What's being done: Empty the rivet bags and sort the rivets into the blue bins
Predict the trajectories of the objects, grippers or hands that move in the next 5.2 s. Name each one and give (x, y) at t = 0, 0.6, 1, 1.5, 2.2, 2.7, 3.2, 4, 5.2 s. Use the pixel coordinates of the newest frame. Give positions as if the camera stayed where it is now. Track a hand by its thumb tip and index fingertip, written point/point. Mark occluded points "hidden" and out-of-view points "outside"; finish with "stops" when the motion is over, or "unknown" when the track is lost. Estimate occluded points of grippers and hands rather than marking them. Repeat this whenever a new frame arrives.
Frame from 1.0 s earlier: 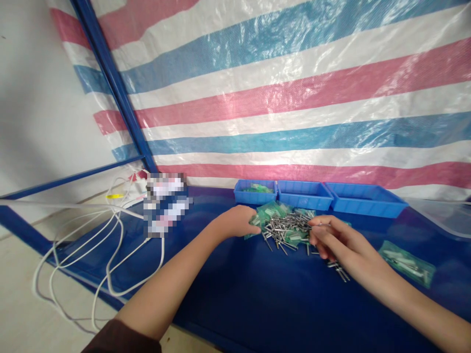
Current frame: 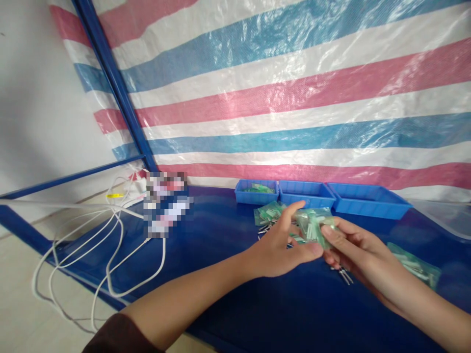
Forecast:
small green rivet bag: (313, 227) (317, 230) (320, 232) (319, 243) (242, 178) hidden hidden hidden hidden
small green rivet bag: (414, 266) (414, 266) (414, 266) (414, 266) (414, 266) (416, 266) (375, 227) (317, 237) (305, 228)
left hand: (324, 250)/(311, 207) (304, 227)/(310, 227) (293, 220)/(301, 212) (308, 218)/(307, 242) (237, 175)/(232, 169) (285, 213)/(281, 204) (321, 261)/(309, 222) (313, 241)/(312, 240) (303, 224)/(295, 234)
right hand: (319, 229)/(318, 238) (327, 211)/(321, 245) (315, 232)/(320, 239) (331, 244)/(310, 234) (322, 233)/(315, 214) (382, 250)/(379, 240) (352, 225)/(361, 224) (316, 244)/(321, 235) (329, 231)/(316, 230)

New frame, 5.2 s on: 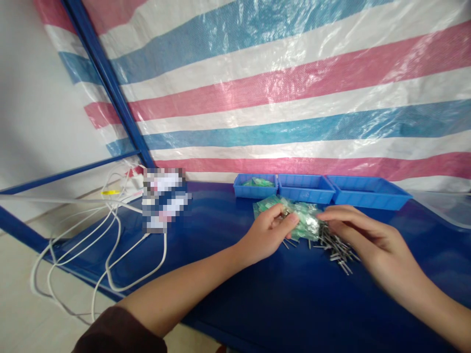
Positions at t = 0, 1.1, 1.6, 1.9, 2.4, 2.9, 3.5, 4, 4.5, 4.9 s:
small green rivet bag: (304, 221) (311, 228) (249, 176) hidden hidden hidden hidden hidden hidden hidden
small green rivet bag: (268, 205) (268, 205) (268, 205) (268, 205) (268, 205) (270, 206) (269, 204) (258, 193) (308, 224) (311, 229)
left hand: (302, 216)/(294, 227) (307, 225)/(299, 235) (246, 174)/(242, 173) (273, 194)/(268, 187) (294, 234)/(291, 215) (276, 210)/(276, 200) (267, 204)/(270, 199) (260, 189)/(257, 188) (312, 226)/(315, 222) (298, 227)/(317, 220)
right hand: (328, 223)/(316, 222) (311, 237)/(321, 213) (320, 217)/(326, 205) (316, 220)/(322, 209) (311, 227)/(313, 215) (309, 229)/(312, 216) (308, 229)/(311, 216) (311, 225)/(312, 215) (330, 212)/(306, 246) (318, 224)/(319, 233)

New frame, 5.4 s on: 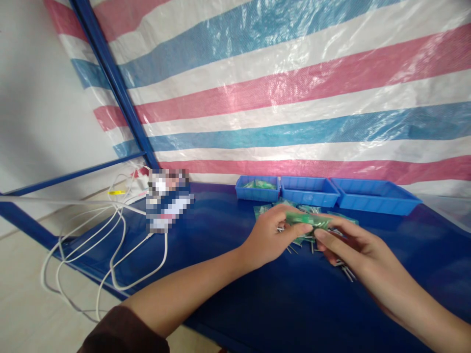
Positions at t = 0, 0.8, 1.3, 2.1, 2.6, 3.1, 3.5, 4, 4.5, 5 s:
small green rivet bag: (307, 222) (311, 230) (246, 179) hidden hidden hidden hidden hidden hidden hidden
small green rivet bag: (347, 222) (347, 222) (347, 221) (346, 221) (351, 237) (359, 261) (331, 226) (306, 217) (298, 219) (310, 224)
pile of loose silver rivets: (308, 238) (308, 238) (308, 238) (308, 238) (308, 238) (320, 234) (318, 236) (312, 238) stops
left hand: (310, 227)/(310, 222) (311, 227)/(310, 226) (247, 178)/(241, 172) (259, 249)/(258, 250) (285, 220)/(284, 222) (313, 258)/(309, 223) (328, 242)/(315, 216) (307, 219)/(302, 210) (304, 213)/(303, 218) (297, 221)/(308, 203)
right hand: (315, 231)/(315, 232) (313, 232)/(321, 242) (335, 209)/(333, 215) (344, 220)/(336, 215) unknown

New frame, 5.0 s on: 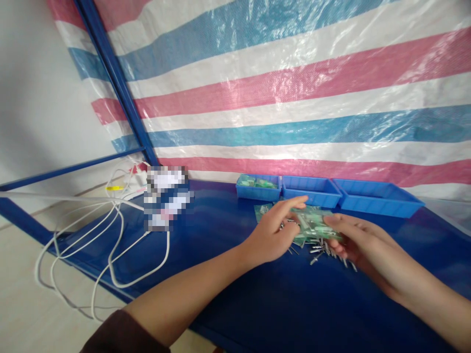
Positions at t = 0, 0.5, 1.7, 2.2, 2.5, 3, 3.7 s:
small green rivet bag: (316, 224) (261, 176) hidden hidden hidden hidden hidden
small green rivet bag: (261, 211) (261, 211) (276, 191) (320, 213) (319, 212) (328, 211) (316, 215)
left hand: (300, 221)/(312, 203) (260, 175)/(253, 169) (281, 192)/(279, 189) (316, 225)/(317, 202) (315, 216)/(313, 213) (301, 205)/(303, 206) (308, 212)/(311, 212)
right hand: (320, 216)/(326, 231) (344, 199)/(342, 208) (315, 226)/(312, 240) (330, 215)/(332, 224) (326, 215)/(320, 227) (329, 215)/(336, 218) (339, 202)/(329, 233)

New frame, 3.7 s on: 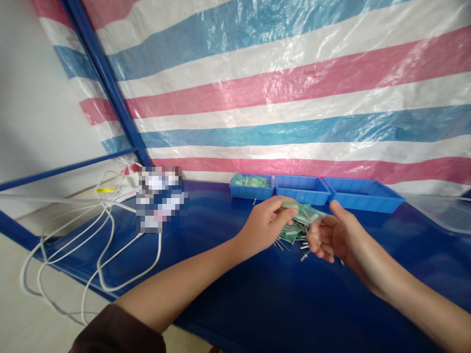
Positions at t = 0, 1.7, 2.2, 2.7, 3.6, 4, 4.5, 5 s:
small green rivet bag: (304, 213) (261, 181) hidden hidden hidden hidden hidden hidden
small green rivet bag: (278, 205) (278, 205) (278, 205) (277, 205) (313, 212) (318, 211) (307, 214) (312, 220)
left hand: (295, 210)/(299, 210) (264, 179)/(261, 177) (294, 222)/(292, 211) (279, 205)/(281, 201) (300, 213)/(313, 207) (303, 205)/(297, 208) (307, 208)/(306, 214) (301, 214)/(319, 217)
right hand: (324, 200)/(315, 229) (318, 211)/(316, 201) (310, 214)/(307, 206) (305, 218)/(303, 216) (315, 202)/(304, 220) (312, 212)/(314, 226) (320, 217)/(306, 201) (313, 208)/(321, 233)

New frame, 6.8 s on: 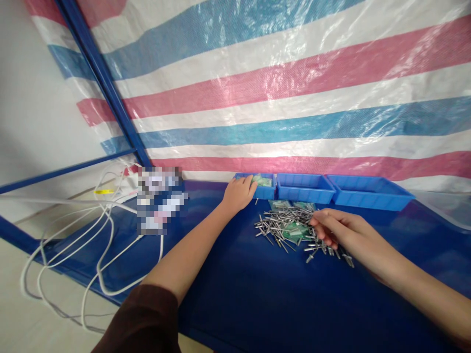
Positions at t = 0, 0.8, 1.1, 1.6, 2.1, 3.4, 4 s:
small green rivet bag: (280, 205) (279, 201) (279, 200) (320, 221) (322, 208) (318, 206) (299, 202)
right hand: (311, 210)/(313, 229) (313, 212)/(323, 236) (311, 215)/(322, 237) (317, 208)/(314, 221) (325, 210)/(323, 206) (327, 206)/(334, 220) (320, 217)/(308, 205)

